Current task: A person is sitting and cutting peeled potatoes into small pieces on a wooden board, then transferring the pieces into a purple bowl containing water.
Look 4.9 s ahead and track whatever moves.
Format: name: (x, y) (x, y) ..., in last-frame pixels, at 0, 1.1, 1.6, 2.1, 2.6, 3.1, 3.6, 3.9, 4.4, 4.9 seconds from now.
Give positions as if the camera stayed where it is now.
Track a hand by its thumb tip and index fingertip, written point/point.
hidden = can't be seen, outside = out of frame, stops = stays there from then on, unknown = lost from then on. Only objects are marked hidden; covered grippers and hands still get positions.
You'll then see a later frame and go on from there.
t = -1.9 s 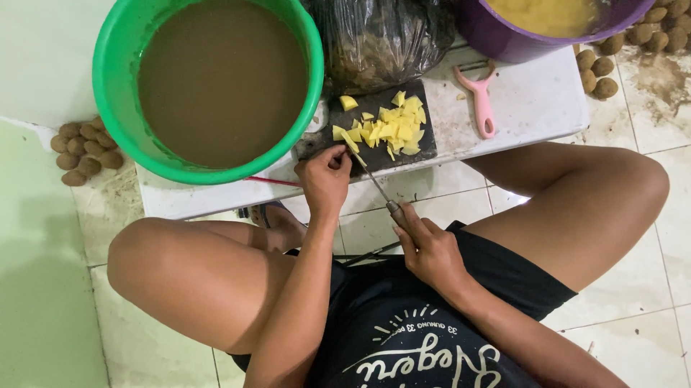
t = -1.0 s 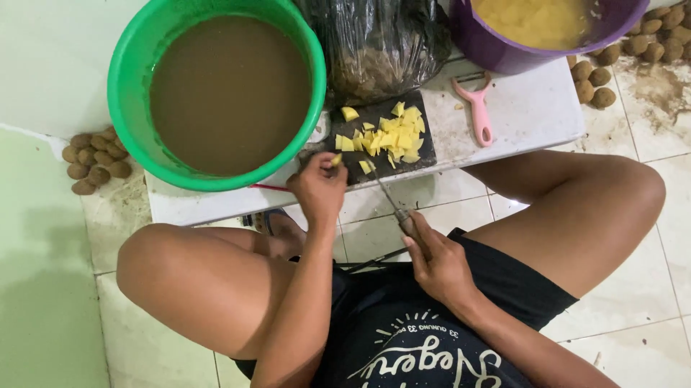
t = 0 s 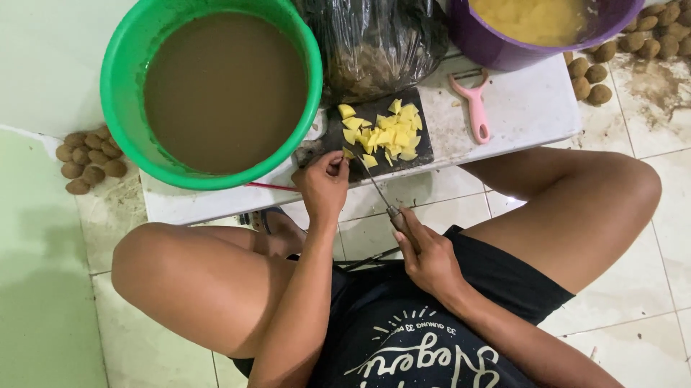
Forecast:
right hand: (399, 234)/(405, 207) (388, 226)/(390, 200) (399, 240)/(404, 211) (390, 233)/(392, 209) (401, 238)/(405, 212) (397, 240)/(401, 213) (399, 237)/(403, 210) (400, 235)/(404, 210) (396, 231)/(400, 208) (406, 232)/(412, 206)

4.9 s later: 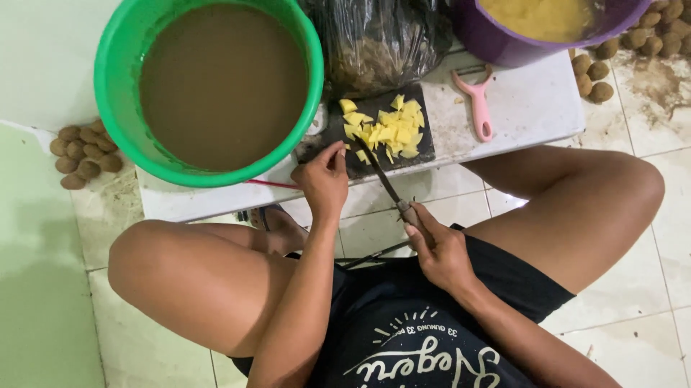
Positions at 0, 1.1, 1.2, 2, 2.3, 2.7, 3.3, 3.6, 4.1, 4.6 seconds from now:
kitchen knife: (392, 193) (409, 189) (414, 186) (450, 172) (386, 202) (397, 188) (409, 186) (388, 185) (388, 186) (381, 193)
peeled potato chunk: (348, 106) (348, 106) (348, 106) (348, 106) (348, 106) (349, 104) (345, 122) (339, 151) (347, 150) (350, 149)
left hand: (340, 153)/(344, 145) (361, 165)/(358, 144) (366, 154)/(366, 137) (347, 134)/(346, 107) (318, 133)/(330, 103) (341, 124)/(357, 109) (348, 127)/(343, 115) (337, 155)/(334, 144) (348, 158)/(344, 140) (343, 158)/(341, 148)
right hand: (408, 230)/(415, 205) (430, 222)/(430, 200) (439, 219)/(437, 201) (480, 213)/(480, 189) (412, 242)/(409, 215) (410, 223)/(413, 195) (422, 223)/(427, 194) (400, 213)/(404, 188) (403, 219)/(406, 194) (399, 228)/(399, 204)

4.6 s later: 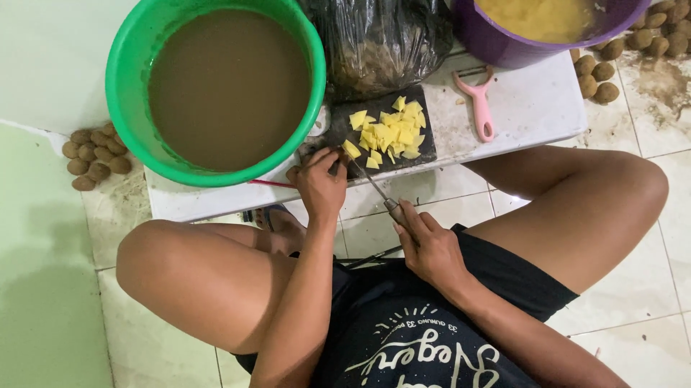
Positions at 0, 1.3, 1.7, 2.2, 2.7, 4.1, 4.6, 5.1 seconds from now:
right hand: (399, 228)/(399, 203) (410, 242)/(411, 217) (398, 235)/(399, 209) (394, 226)/(394, 203) (398, 237)/(399, 211) (404, 241)/(406, 215) (401, 241)/(403, 215) (395, 234)/(397, 209)

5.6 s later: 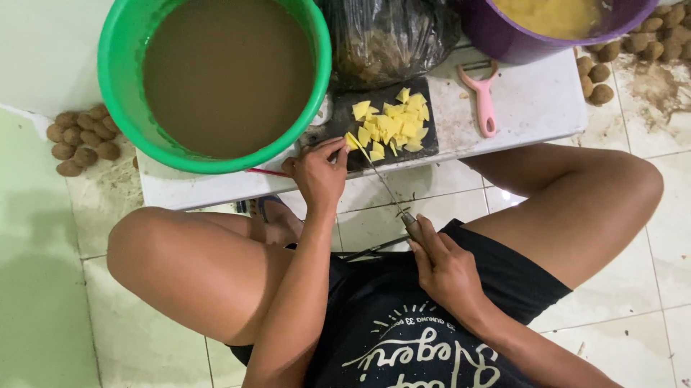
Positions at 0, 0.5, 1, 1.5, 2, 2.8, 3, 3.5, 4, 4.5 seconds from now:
kitchen knife: (395, 202) (384, 197) (379, 189) (388, 195) (379, 188) (385, 190) (387, 191) (379, 184) (385, 188) (384, 195)
right hand: (410, 244)/(414, 216) (399, 236)/(400, 208) (396, 224)/(396, 198) (403, 231)/(404, 206) (394, 222)/(396, 199) (401, 229)/(401, 204) (405, 230)/(403, 207) (393, 219)/(395, 195) (401, 226)/(408, 199) (398, 231)/(401, 202)

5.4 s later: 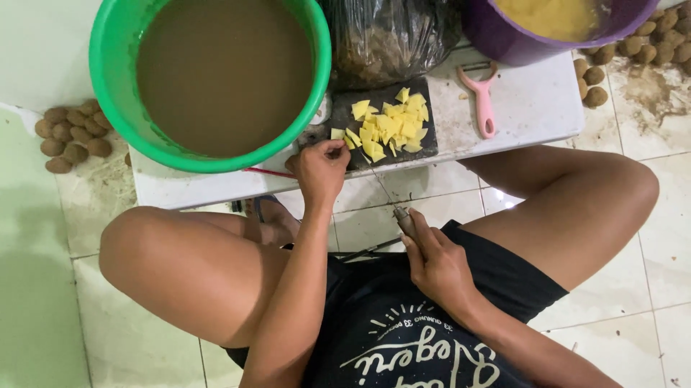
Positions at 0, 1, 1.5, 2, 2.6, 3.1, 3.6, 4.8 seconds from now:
kitchen knife: (390, 198) (381, 193) (395, 190) (419, 176) (439, 164) (448, 167) (455, 173) (572, 7)
dark cutting board: (382, 122) (382, 122) (382, 122) (382, 122) (382, 122) (382, 138) (382, 144) outside
pile of potato slices: (395, 123) (395, 123) (395, 123) (395, 123) (395, 123) (392, 140) (395, 143) outside
left hand: (345, 148)/(345, 142) (345, 155)/(336, 145) (343, 147)/(335, 130) (380, 154)/(379, 131) (321, 156)/(323, 123) (339, 182)/(327, 152) (352, 191)/(331, 171) outside
right hand: (404, 239)/(408, 210) (396, 228)/(398, 205) (416, 216)/(407, 201) (442, 210)/(440, 190) (460, 206)/(464, 183) (467, 211)/(473, 188) (472, 213)/(477, 191) (591, 64)/(604, 19)

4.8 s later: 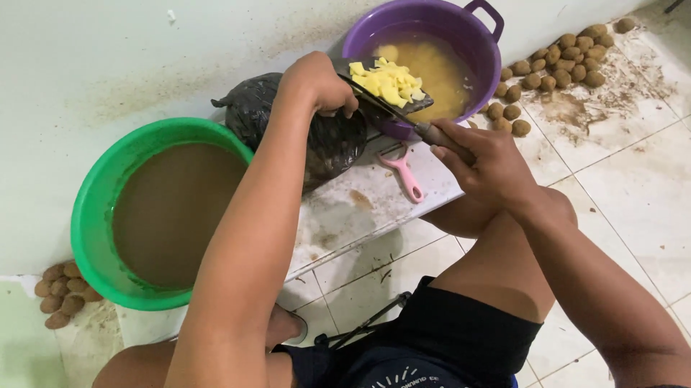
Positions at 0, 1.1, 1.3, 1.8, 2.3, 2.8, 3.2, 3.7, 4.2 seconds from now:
kitchen knife: (406, 120) (432, 125) (431, 122) (434, 120) (424, 119) (451, 108) (435, 102) (428, 120) (452, 110)
dark cutting board: (380, 88) (385, 98) (385, 100) (375, 103) (374, 91) (379, 98) (382, 102) (364, 80) (363, 78)
pile of potato slices: (388, 82) (411, 87) (411, 92) (410, 95) (406, 81) (423, 78) (432, 77) stops
left hand: (350, 111)/(332, 106) (359, 118)/(344, 115) (360, 120)/(341, 117) (350, 124)/(329, 123) (344, 117)/(322, 110) (341, 121)/(324, 124) (341, 128)/(314, 112) (340, 110)/(314, 100) (334, 113)/(307, 100)
right hand: (435, 152)/(432, 120) (464, 155)/(466, 129) (457, 156)/(454, 132) (455, 148)/(451, 125) (453, 151)/(452, 124) (479, 139)/(475, 114) (451, 125)/(451, 108) (462, 155)/(465, 130) (476, 149)/(477, 126)

